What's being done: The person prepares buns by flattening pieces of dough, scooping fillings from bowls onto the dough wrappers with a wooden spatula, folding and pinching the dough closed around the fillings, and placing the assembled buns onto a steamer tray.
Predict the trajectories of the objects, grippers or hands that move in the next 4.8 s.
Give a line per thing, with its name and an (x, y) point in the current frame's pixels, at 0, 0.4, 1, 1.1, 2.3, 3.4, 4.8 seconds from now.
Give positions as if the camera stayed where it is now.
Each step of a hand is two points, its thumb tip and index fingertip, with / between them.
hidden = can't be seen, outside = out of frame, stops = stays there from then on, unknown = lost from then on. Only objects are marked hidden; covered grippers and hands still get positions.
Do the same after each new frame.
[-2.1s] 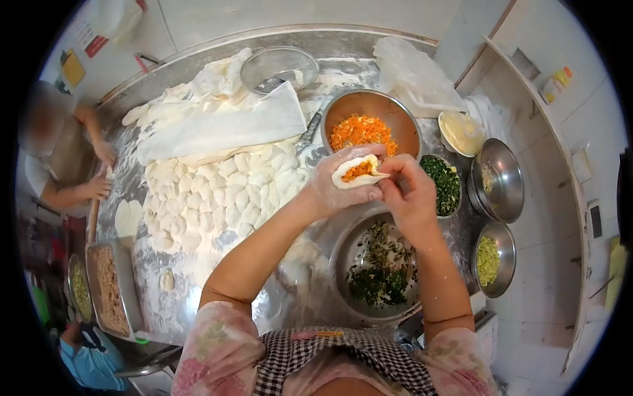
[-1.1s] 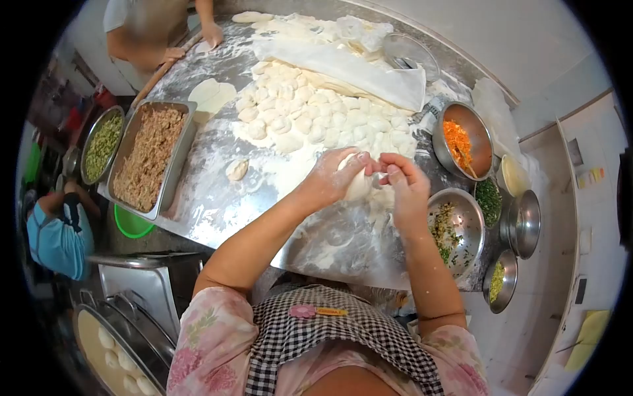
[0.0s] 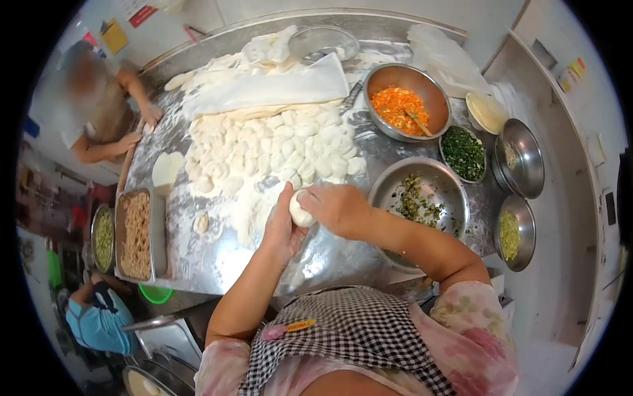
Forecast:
white dough bun with carrot filling: (303, 208) (343, 185) (321, 181) (319, 182) (183, 374) outside hidden
left hand: (286, 184)/(308, 187) (326, 176)/(342, 185) (308, 180)/(322, 186) (306, 180)/(321, 186) (183, 340)/(194, 326) (214, 389)/(217, 375) (296, 252)/(292, 228)
right hand: (307, 210)/(305, 199) (359, 146)/(351, 143) (379, 89)/(382, 89) (390, 93)/(393, 92) (198, 353)/(181, 344) (169, 389)/(172, 386) (346, 265)/(346, 265)

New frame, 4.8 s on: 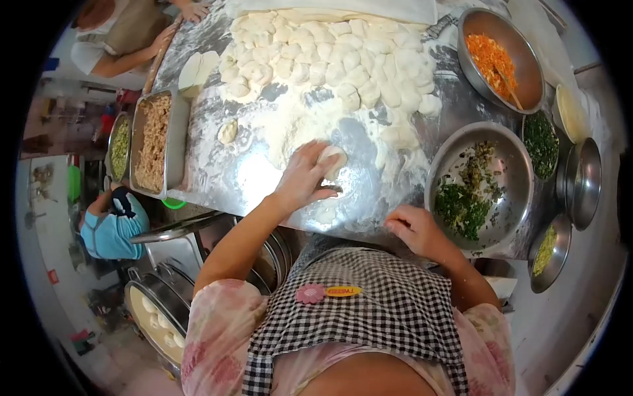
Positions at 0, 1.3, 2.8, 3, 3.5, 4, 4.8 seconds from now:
white dough bun with carrot filling: (331, 160) (334, 165) (476, 40) (474, 45) (480, 47) (483, 45) (498, 31)
wooden spatula: (508, 87) (508, 87) (530, 71) (518, 65) (510, 60) (514, 60) (539, 51)
left hand: (334, 187)/(337, 158) (334, 158)/(325, 150) (484, 53)/(481, 48) (477, 55)/(470, 44) (482, 55)/(476, 38) (486, 55)/(479, 37) (506, 44)/(501, 26)
right hand: (391, 225)/(390, 223) (360, 183)/(356, 181) (529, 82)/(528, 82) (511, 76)/(510, 78) (509, 73)/(506, 73) (514, 74)/(511, 73) (543, 76)/(538, 69)

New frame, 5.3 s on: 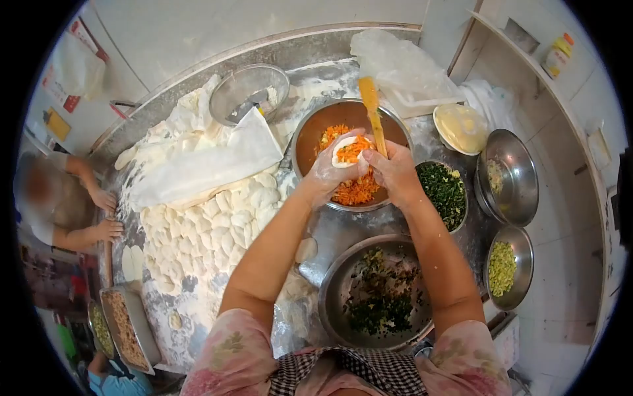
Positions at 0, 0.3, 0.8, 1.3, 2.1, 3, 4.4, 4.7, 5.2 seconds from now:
white dough bun with carrot filling: (351, 151) (315, 137) (306, 138) (321, 148) (313, 146) (262, 271) (224, 299) (227, 316) (264, 318)
wooden spatula: (374, 116) (370, 138) (350, 141) (345, 152) (354, 152) hidden (353, 177) stops
left hand: (364, 165)/(360, 138) (328, 153)/(328, 130) (317, 145)/(316, 128) (337, 154)/(337, 138) (329, 151)/(325, 136) (268, 331)/(236, 243) (179, 314)/(190, 305) (181, 311)/(210, 310) (240, 302)/(260, 310)
right hand: (366, 150)/(362, 145) (380, 146)/(374, 139) (366, 153)/(358, 148) (374, 173)/(358, 155) (375, 167)/(370, 149) (251, 297)/(240, 282) (207, 326)/(214, 323) (210, 346)/(206, 332) (265, 295)/(259, 284)

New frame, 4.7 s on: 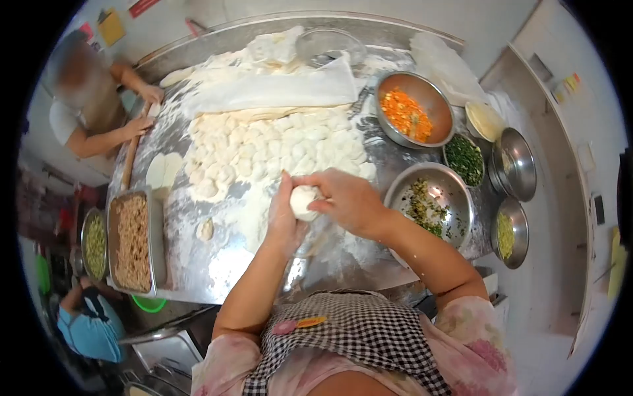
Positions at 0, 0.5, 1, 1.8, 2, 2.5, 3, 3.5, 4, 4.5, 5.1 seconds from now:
white dough bun with carrot filling: (306, 202) (322, 226) (315, 224) (262, 225) (249, 241) (227, 310) outside outside outside hidden hidden
white dough bun with carrot filling: hidden hidden hidden hidden hidden hidden hidden hidden hidden (228, 220) (243, 273)
left hand: (280, 173)/(312, 177) (321, 191)/(338, 201) (312, 187)/(323, 194) (239, 212)/(248, 213) (221, 236)/(232, 235) (196, 326)/(204, 324) outside outside (204, 394)/(171, 381) (226, 210)/(215, 197) (242, 278)/(238, 269)
right hand: (313, 206)/(314, 190) (359, 177)/(352, 170) (395, 88)/(398, 93) (411, 97)/(413, 94) (305, 170)/(304, 169) (217, 330)/(214, 324) outside outside (176, 371)/(185, 378) (463, 160)/(467, 138) (398, 183)/(387, 167)

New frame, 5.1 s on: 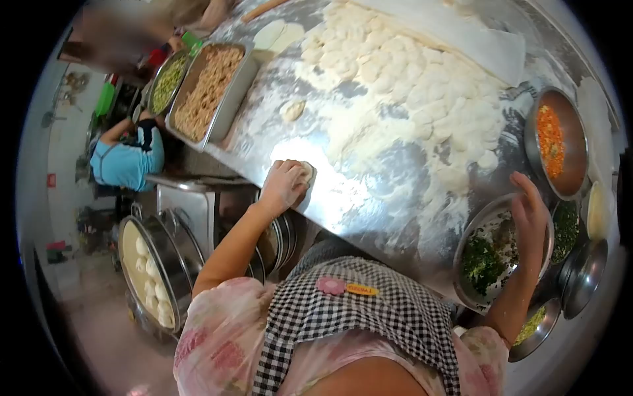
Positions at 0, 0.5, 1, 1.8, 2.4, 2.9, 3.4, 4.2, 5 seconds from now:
white dough bun with carrot filling: (305, 173) (307, 173) (310, 172) (344, 173) (451, 120) (490, 122) (514, 117) (551, 121) (547, 127)
wooden spatula: hidden hidden hidden hidden (561, 159) (567, 159) (568, 167) (583, 170) (559, 149)
left hand: (301, 178)/(302, 167) (336, 162)/(319, 129) (312, 172)/(309, 148) (345, 175)/(350, 152) (470, 138)/(470, 126) (502, 143)/(503, 133) (522, 133)/(523, 115) (553, 136)/(554, 130) (545, 138)/(545, 115)
right hand: (515, 203)/(517, 178) (438, 223)/(437, 199) (380, 216)/(378, 220) (352, 163)/(355, 164) (556, 165)/(559, 166) (571, 178)/(570, 172) (573, 188)/(571, 185) (582, 182)/(579, 180) (563, 163)/(558, 160)

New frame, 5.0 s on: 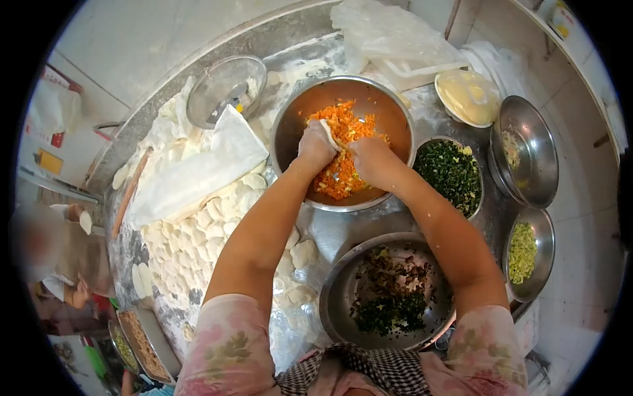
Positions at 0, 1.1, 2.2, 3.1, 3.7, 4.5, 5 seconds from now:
white dough bun with carrot filling: (327, 136) (319, 124) (311, 161) (286, 148) (246, 186) (257, 194) (253, 183)
wooden spatula: (346, 148) (341, 136) (316, 112) (365, 150) (344, 159) (305, 161) (280, 187)
left hand: (336, 147)/(315, 129) (331, 135)/(313, 112) (333, 190)/(325, 133) (303, 158)/(294, 132) (253, 187)/(248, 163) (266, 199)/(260, 176) (267, 194)/(260, 165)
right hand: (363, 153)/(358, 155) (370, 153)/(354, 138) (346, 163)/(339, 135) (405, 165)/(393, 150) (375, 164)/(371, 162) (333, 163)/(328, 165) (327, 195)/(303, 182)

